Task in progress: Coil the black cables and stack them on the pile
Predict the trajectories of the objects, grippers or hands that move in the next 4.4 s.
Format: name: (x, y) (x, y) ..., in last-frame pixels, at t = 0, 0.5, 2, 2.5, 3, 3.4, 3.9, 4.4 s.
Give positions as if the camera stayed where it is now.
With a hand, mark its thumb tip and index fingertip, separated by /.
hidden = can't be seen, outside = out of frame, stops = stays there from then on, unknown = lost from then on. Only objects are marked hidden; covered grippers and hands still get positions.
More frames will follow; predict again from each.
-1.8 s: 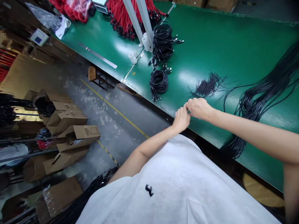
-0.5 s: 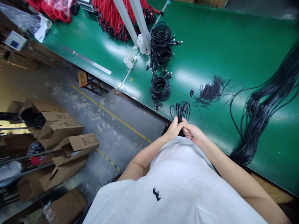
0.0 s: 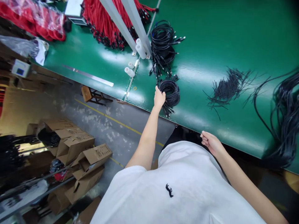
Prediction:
black cable: hidden hidden (270, 187) (226, 212) (229, 195) (182, 165) (199, 194) (184, 169)
left hand: (163, 90)/(160, 84) (169, 94)/(170, 93) (198, 163)/(196, 166) (161, 171)/(161, 176) (186, 184)/(189, 181) (151, 172)/(158, 168) (193, 202)/(198, 204) (181, 185)/(188, 183)
right hand: (201, 130)/(202, 136) (195, 136)/(194, 141) unknown

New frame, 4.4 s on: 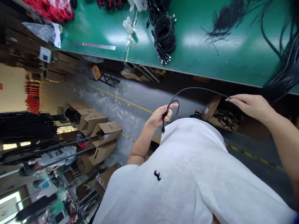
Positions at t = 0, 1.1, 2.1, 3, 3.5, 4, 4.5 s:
black cable: (175, 101) (172, 108) (173, 107) (190, 110) (174, 97) (196, 113) (170, 98)
left hand: (169, 103)/(176, 105) (167, 100)/(173, 103) (179, 101)/(182, 106) (182, 101)/(188, 107) (174, 94)/(178, 99) (204, 114)/(203, 123) (163, 92)/(167, 100)
right hand: (231, 101)/(226, 101) (199, 130)/(203, 132) (205, 126)/(203, 127) (213, 91)/(209, 95) (216, 127)/(213, 128) (205, 112)/(207, 116) unknown

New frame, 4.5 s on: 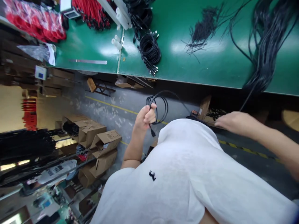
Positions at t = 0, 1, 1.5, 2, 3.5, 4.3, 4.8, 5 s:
black cable: (158, 108) (163, 110) (176, 124) (155, 109) (167, 127) (166, 120) (169, 102) (178, 99)
left hand: (151, 103)/(155, 110) (169, 109)/(170, 113) (160, 126)/(164, 131) (146, 103)/(151, 104) (161, 127)/(163, 129) (157, 114)/(159, 120) (175, 103)/(170, 108) (178, 92)/(177, 104)

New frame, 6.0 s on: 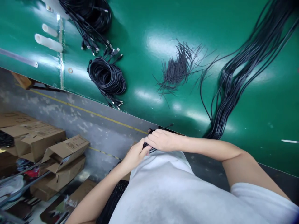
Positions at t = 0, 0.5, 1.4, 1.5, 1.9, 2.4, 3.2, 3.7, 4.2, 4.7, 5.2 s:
black cable: (149, 144) (152, 138) (146, 132) (145, 131) (146, 140) (138, 134) (125, 144) (131, 142) (137, 138) (148, 137) (140, 140)
black twist tie: hidden hidden hidden hidden hidden hidden hidden (178, 88) (181, 87) (147, 142) (139, 143)
left hand: (150, 145)/(148, 147) (150, 138)/(150, 139) unknown
right hand: (149, 143)/(149, 140) (153, 136)/(152, 134) (187, 71)/(186, 75) (182, 73)/(179, 72) (143, 133)/(142, 128) (141, 126)/(148, 127) (154, 122)/(156, 122) (179, 87)/(179, 86) (181, 88)/(183, 85) (145, 145)/(148, 142) (140, 142)/(141, 141)

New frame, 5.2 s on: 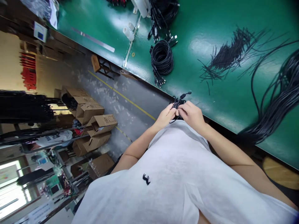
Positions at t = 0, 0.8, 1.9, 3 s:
black cable: (178, 107) (184, 112) (202, 87) (191, 72)
left hand: (177, 107)/(177, 112) (190, 114)/(184, 115) (194, 101)/(193, 91) (178, 80)/(185, 79)
right hand: (179, 109)/(177, 111) (186, 115)/(188, 115) (194, 98)/(194, 99) (176, 91)/(182, 100)

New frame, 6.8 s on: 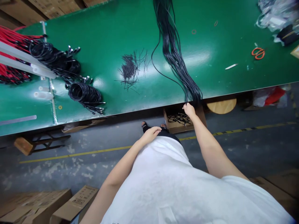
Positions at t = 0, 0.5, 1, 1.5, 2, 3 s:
black cable: (154, 65) (155, 76) (164, 85) (186, 112) (145, 130) (149, 147)
left hand: (159, 131)/(162, 130) (176, 99)/(180, 102) (177, 119)/(175, 121) (135, 158)/(136, 160) (125, 173)/(131, 173) (133, 183)/(141, 178)
right hand: (185, 106)/(184, 107) (179, 111)/(176, 111) (173, 113)/(166, 111) unknown

